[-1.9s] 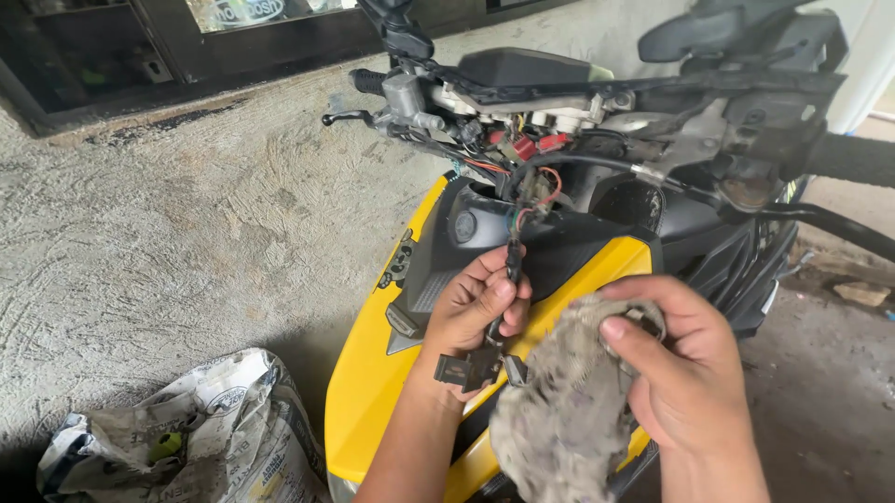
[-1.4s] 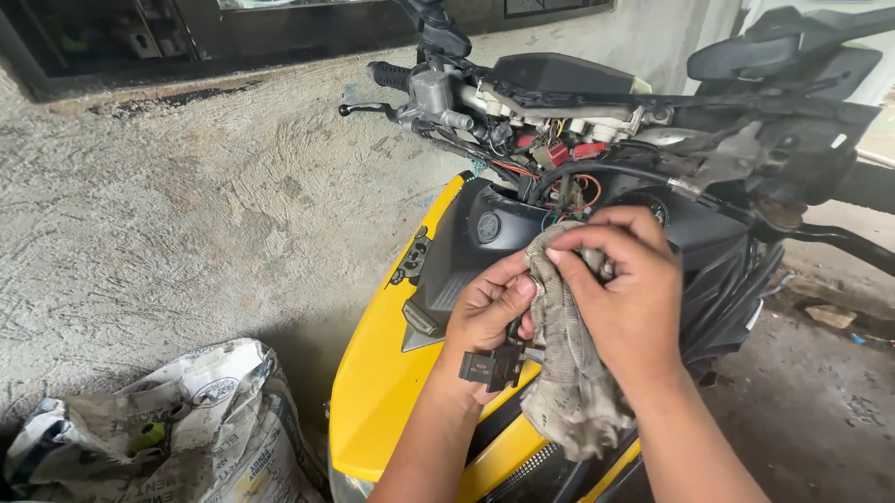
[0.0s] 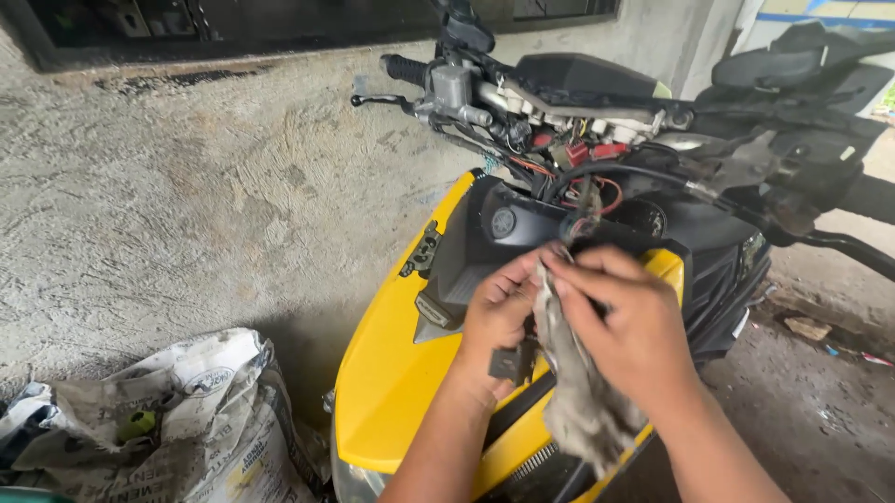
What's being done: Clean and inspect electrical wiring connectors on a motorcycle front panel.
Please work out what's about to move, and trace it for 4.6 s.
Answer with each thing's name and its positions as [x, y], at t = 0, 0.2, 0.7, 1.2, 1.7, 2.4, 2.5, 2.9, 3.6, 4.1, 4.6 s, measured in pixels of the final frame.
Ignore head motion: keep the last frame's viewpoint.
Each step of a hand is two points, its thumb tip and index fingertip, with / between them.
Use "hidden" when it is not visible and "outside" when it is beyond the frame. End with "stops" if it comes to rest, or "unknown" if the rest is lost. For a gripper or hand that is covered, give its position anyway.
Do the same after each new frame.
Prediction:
dirty gray cleaning rag: [580, 380] [579, 332] [575, 370] [582, 347] [586, 344] [577, 345] [581, 346] [588, 336] [581, 359] [568, 373] [570, 380]
black wiring harness with connectors: [516, 356] [520, 348] [527, 324] [519, 358] [529, 358] [577, 251] [578, 254] [533, 346] [517, 349] [564, 259] [571, 271]
left hand: [544, 275]/[560, 253] [543, 273]/[559, 253] [541, 276]/[544, 248] [553, 278]/[554, 267] [573, 287]/[565, 279] [567, 275]/[565, 263] [567, 275]/[565, 262] [583, 281]/[577, 271] [561, 275]/[563, 263] [561, 274]/[558, 274] [558, 272]/[562, 275]
right hand: [567, 281]/[555, 251] [570, 247]/[557, 220] [586, 287]/[587, 271] [572, 241]/[558, 254] [571, 239]/[565, 256] [604, 258]/[590, 261] [620, 260]/[604, 265] [586, 232]/[582, 253] [605, 263]/[594, 270] [580, 269]/[583, 289] [589, 300]/[587, 304]

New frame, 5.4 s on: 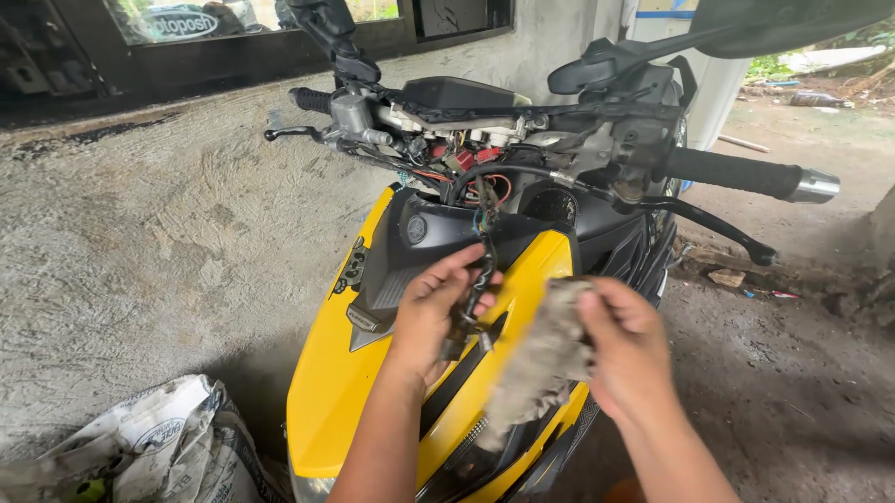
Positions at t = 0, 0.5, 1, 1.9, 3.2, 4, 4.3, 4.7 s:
dirty gray cleaning rag: [543, 358] [639, 384] [608, 327] [516, 305] [525, 370] [547, 405] [552, 412] [562, 391]
black wiring harness with connectors: [473, 300] [470, 288] [493, 301] [502, 343] [449, 288] [480, 296] [483, 305] [463, 296]
left hand: [465, 270]/[482, 252] [458, 295]/[475, 241] [493, 330]/[494, 259] [503, 336]/[496, 282] [443, 290]/[451, 251] [469, 244]/[492, 247] [484, 249]/[485, 257] [466, 261]/[460, 268]
right hand: [581, 299]/[571, 294] [664, 303]/[608, 308] [611, 227]/[596, 239] [481, 237]/[507, 224] [530, 289]/[519, 291] [531, 309]/[525, 318] [539, 310]/[529, 317] [568, 305]/[559, 300]

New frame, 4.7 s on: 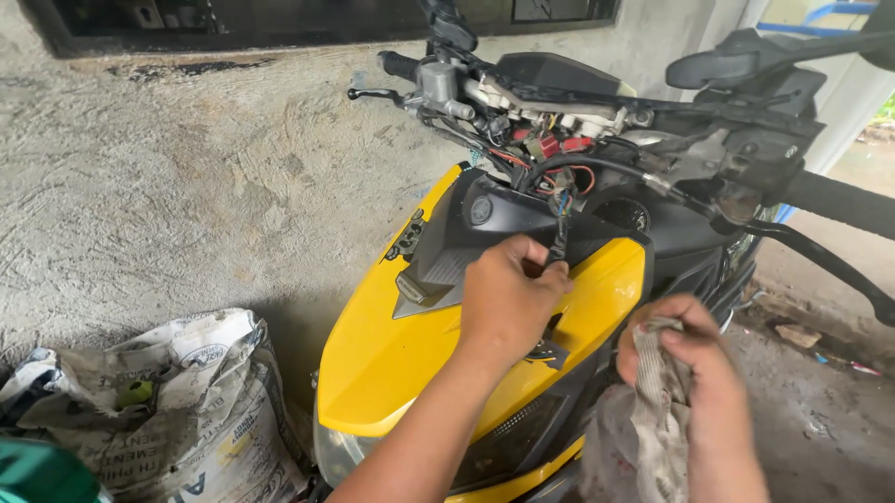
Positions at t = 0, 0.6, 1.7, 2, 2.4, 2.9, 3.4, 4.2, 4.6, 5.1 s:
dirty gray cleaning rag: [643, 419] [580, 341] [581, 332] [613, 345] [590, 343] [575, 360] [577, 358] [639, 421] [567, 401] [500, 303]
black wiring harness with connectors: [552, 300] [547, 261] [562, 259] [547, 322] [560, 251] [557, 251] [558, 252] [614, 302] [614, 302] [615, 329]
left hand: [563, 265]/[553, 271] [553, 280]/[547, 272] [559, 264]/[556, 259] [564, 267]/[568, 270] [562, 270]/[559, 262] [548, 270]/[554, 260] [553, 281]/[558, 266] [603, 392]/[557, 305] [534, 379]/[527, 358] [473, 320]/[470, 273]
right hand: [666, 330]/[651, 322] [559, 266]/[562, 262] [594, 248]/[599, 239] [598, 250]/[599, 241] [571, 263]/[582, 259] [558, 259]/[569, 259] [562, 263]/[573, 262] [703, 323]/[722, 322] [710, 352]/[699, 336] [594, 377]/[604, 328]

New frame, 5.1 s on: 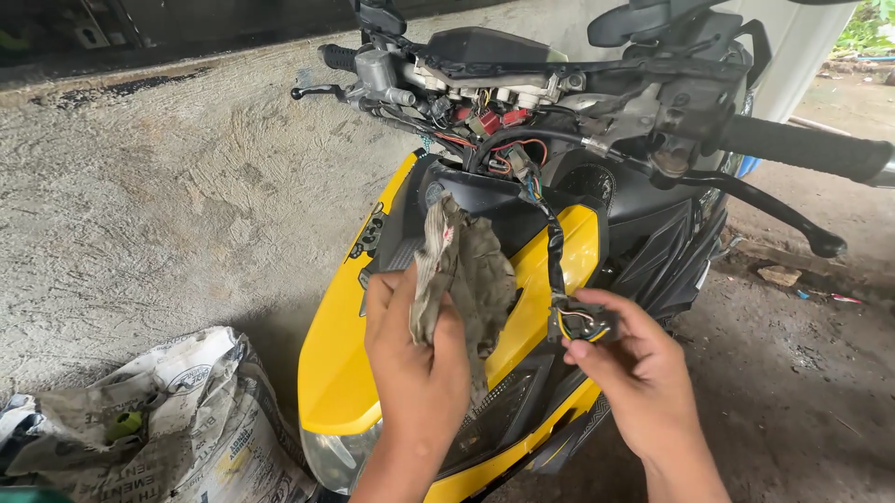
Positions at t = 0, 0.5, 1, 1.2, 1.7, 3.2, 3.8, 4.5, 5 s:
dirty gray cleaning rag: [466, 286] [496, 409] [489, 377] [496, 386] [486, 384] [504, 401] [458, 393] [457, 396] [472, 413]
black wiring harness with connectors: [562, 296] [461, 275] [470, 252] [498, 249] [499, 252] [367, 271] [306, 284] [294, 300] [281, 309]
left hand: [442, 306]/[434, 261] [458, 350]/[467, 321] [456, 313]/[483, 311] [457, 290]/[478, 287] [469, 301]/[481, 287] [383, 262]/[413, 239] [391, 272]/[419, 260] [397, 276]/[425, 266] [399, 280]/[421, 267]
right hand: [570, 347]/[576, 299] [495, 338]/[491, 287] [511, 321]/[504, 271] [505, 322]/[507, 273] [500, 319]/[517, 279] [481, 337]/[484, 311] [437, 316]/[412, 279] [441, 315]/[420, 290] [447, 357]/[426, 338]

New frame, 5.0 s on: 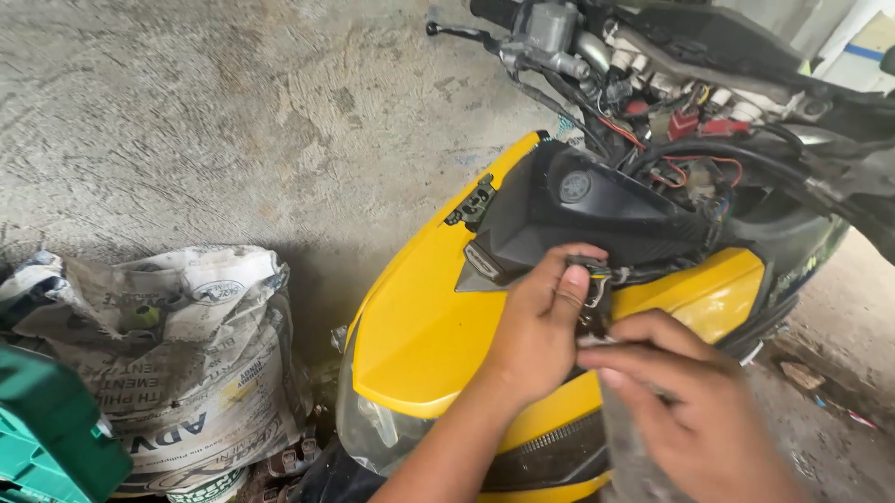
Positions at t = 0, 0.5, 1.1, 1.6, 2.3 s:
dirty gray cleaning rag: [629, 440] [597, 440] [731, 346] [738, 338] [701, 351]
left hand: [580, 265]/[597, 257] [588, 273]/[602, 257] [620, 300]/[601, 244] [618, 291]/[604, 250] [633, 301]/[611, 277]
right hand: [605, 366]/[586, 338] [610, 361]/[599, 329] [671, 257]/[659, 236] [620, 255]/[622, 243] [615, 280]/[599, 265]

